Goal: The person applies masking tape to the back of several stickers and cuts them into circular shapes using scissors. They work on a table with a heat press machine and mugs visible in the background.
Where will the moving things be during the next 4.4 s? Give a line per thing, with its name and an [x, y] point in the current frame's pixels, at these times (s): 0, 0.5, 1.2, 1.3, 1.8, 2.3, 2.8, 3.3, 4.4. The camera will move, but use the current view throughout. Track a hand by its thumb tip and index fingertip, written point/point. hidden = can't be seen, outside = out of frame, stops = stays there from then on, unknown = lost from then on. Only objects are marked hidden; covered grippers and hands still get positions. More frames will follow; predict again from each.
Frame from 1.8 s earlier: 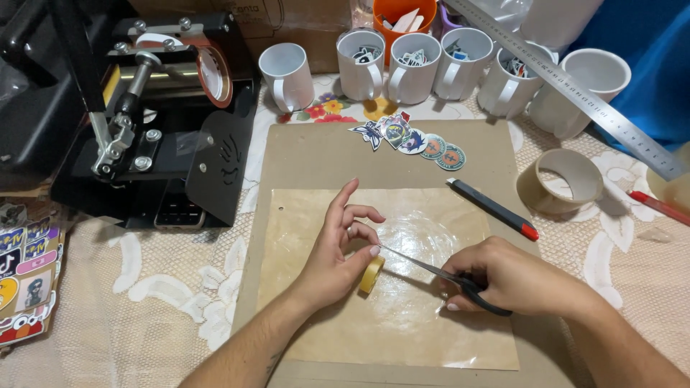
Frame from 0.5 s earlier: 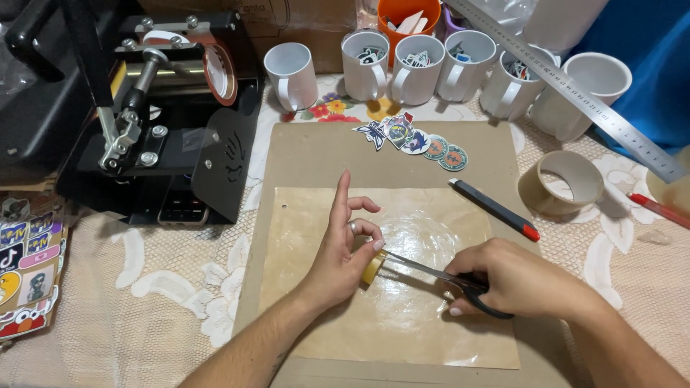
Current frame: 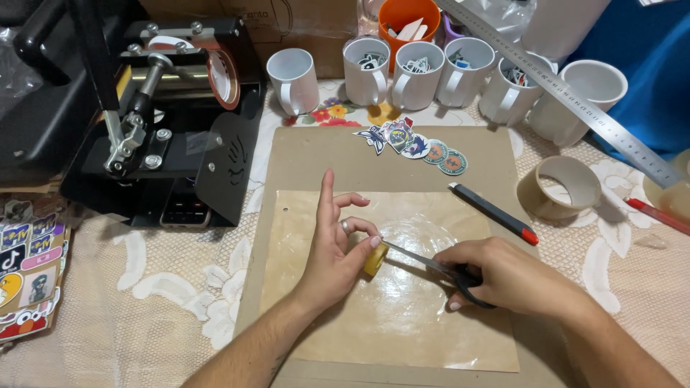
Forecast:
round teal and orange sticker: [453, 163] [453, 163] [467, 157] [467, 170] [426, 250] [429, 253] [429, 256] [415, 264] [413, 313]
left hand: [376, 240]/[329, 174] [363, 234]/[312, 173] [364, 237]/[314, 173] [367, 240]/[315, 175] [409, 277]/[362, 195] [412, 279]/[367, 200] [413, 280]/[367, 201] [415, 271]/[352, 194] [389, 250]/[358, 196]
right hand: [450, 308]/[442, 281] [466, 228]/[459, 207] [479, 153]/[472, 152] [481, 165]/[471, 164] [443, 244]/[428, 239] [445, 251]/[429, 242] [429, 263]/[424, 246] [423, 269]/[412, 254] [439, 160]/[446, 167]

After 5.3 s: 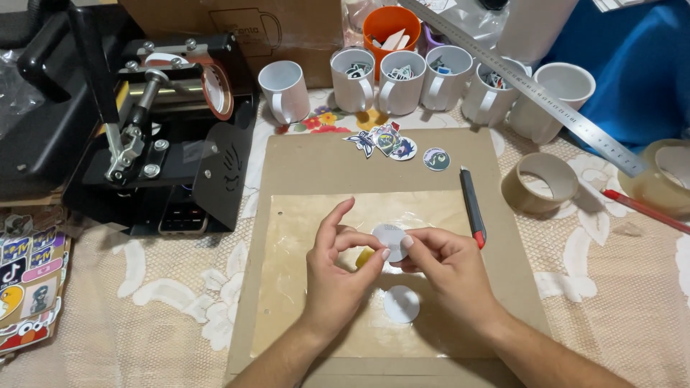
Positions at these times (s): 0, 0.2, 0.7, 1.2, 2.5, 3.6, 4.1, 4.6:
round teal and orange sticker: [390, 242] [389, 245] [388, 253] [398, 285] [403, 274] stops
round dark green sticker: [436, 160] [436, 160] [436, 160] [436, 160] [387, 238] [381, 252] [419, 300] [414, 301]
left hand: [387, 250]/[356, 204] [387, 252]/[353, 202] [390, 256]/[342, 195] [368, 239]/[354, 210] [380, 248]/[379, 246] [376, 249]/[359, 221] [416, 304]/[413, 313] [397, 272]/[394, 261]
right hand: [404, 240]/[390, 239] [402, 244]/[387, 243] [399, 255]/[387, 251] [407, 265]/[399, 267] [403, 234]/[386, 229] [388, 252]/[384, 241] unknown

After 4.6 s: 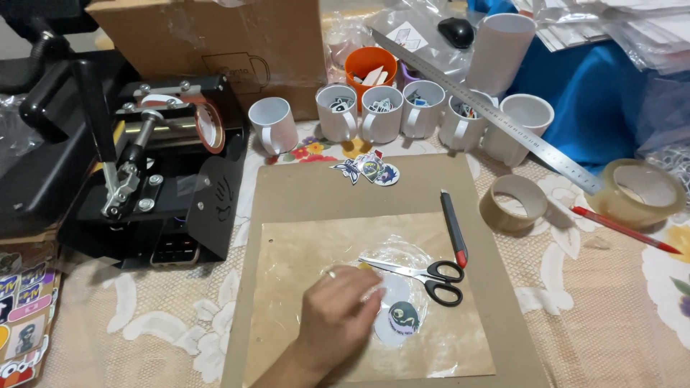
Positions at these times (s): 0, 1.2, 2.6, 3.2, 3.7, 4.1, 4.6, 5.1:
small yellow tape roll: [364, 267] [373, 280] [403, 275] [374, 288] [378, 288] [384, 283] [381, 285] [384, 291]
left hand: [385, 289]/[382, 279] [373, 301]/[365, 242] [378, 296]/[376, 290] [364, 289]/[373, 279] [369, 297]/[381, 292] [363, 289]/[371, 282] [374, 295]/[379, 288] [376, 297]/[384, 292]

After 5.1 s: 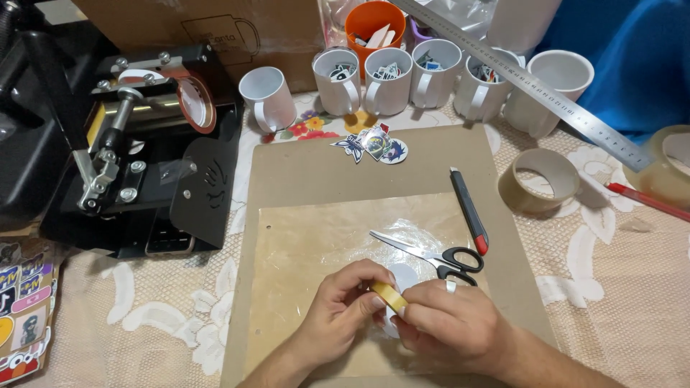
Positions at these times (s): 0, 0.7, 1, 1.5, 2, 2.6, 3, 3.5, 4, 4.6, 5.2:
small yellow tape roll: [389, 297] [389, 299] [390, 300] [385, 295] [401, 271] [399, 275] [401, 273] [398, 276] [400, 274] [394, 278] [381, 284]
left hand: [383, 294]/[391, 286] [383, 293]/[391, 285] [384, 294]/[392, 285] [371, 289]/[380, 276] [374, 278]/[379, 264] [366, 279]/[369, 275] [368, 276]/[373, 256] [366, 277]/[370, 273] [365, 282]/[370, 276] [368, 284]/[371, 268] [360, 274]/[366, 271]
right hand: [402, 318]/[409, 314] [392, 321]/[412, 319] [390, 322]/[404, 316] [398, 328]/[408, 296] [402, 298]/[397, 292] [396, 301]/[395, 293] [400, 299]/[397, 292] [398, 298]/[394, 291] [398, 299]/[396, 292] [389, 305]/[393, 282] [382, 299]/[386, 277]

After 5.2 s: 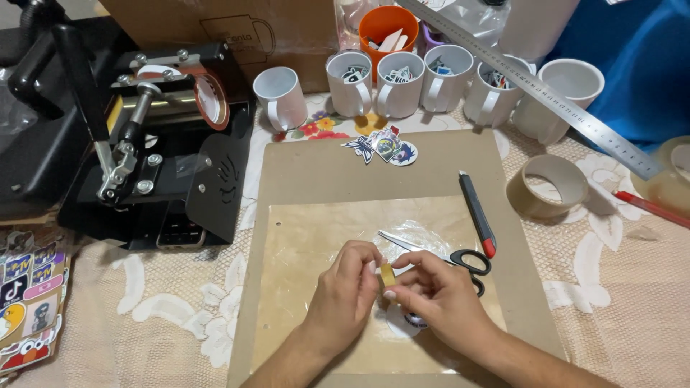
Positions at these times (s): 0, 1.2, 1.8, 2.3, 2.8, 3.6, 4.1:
black-handled scissors: [440, 259] [440, 259] [440, 259] [440, 259] [439, 263] [448, 283] [445, 286]
small yellow tape roll: [387, 279] [385, 298] [395, 290] [391, 277] [387, 265] [376, 274] [371, 267]
left hand: [368, 267]/[373, 266] [387, 267]/[389, 262] [392, 271]/[398, 269] [379, 257]/[384, 264] [366, 253]/[371, 253] [362, 249]/[369, 249] [367, 246]/[376, 248]
right hand: [387, 293]/[392, 273] [400, 271]/[401, 277] [403, 271]/[403, 274] [431, 255]/[423, 227] [466, 282]/[442, 252] [450, 328]/[452, 297] [448, 329]/[447, 302]

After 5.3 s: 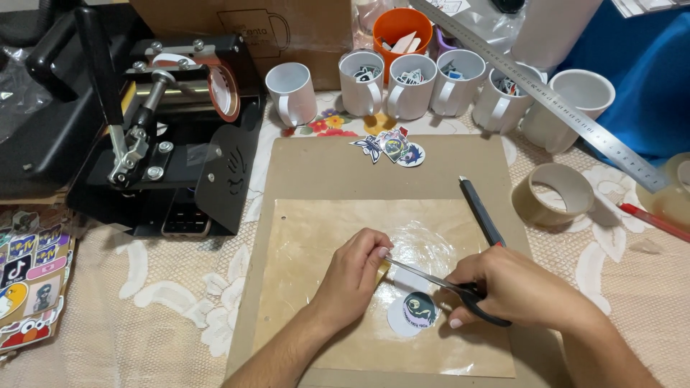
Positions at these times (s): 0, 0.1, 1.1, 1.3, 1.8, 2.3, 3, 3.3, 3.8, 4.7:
black-handled scissors: [450, 285] [450, 283] [446, 278] [444, 276] [419, 270] [408, 270] [460, 291] [459, 288] [457, 288] [454, 282]
small yellow tape roll: [382, 269] [382, 269] [380, 261] [385, 273] [386, 262] [382, 272] [375, 284] [377, 284] [380, 279] [377, 276]
left hand: [380, 248]/[387, 252] [379, 247]/[386, 249] [382, 254]/[365, 199] [383, 256]/[350, 195] [381, 248]/[348, 193] [374, 248]/[342, 200] [377, 248]/[372, 211] [381, 250]/[375, 217] [383, 251]/[375, 216] [381, 256]/[367, 196]
right hand: [452, 330]/[449, 303] [452, 329]/[447, 305] [445, 314]/[443, 296] [445, 311]/[446, 294] [394, 295]/[412, 282] [380, 294]/[401, 292] [465, 337]/[481, 318] [456, 333]/[472, 316] [456, 330]/[462, 313] [451, 322]/[459, 303]

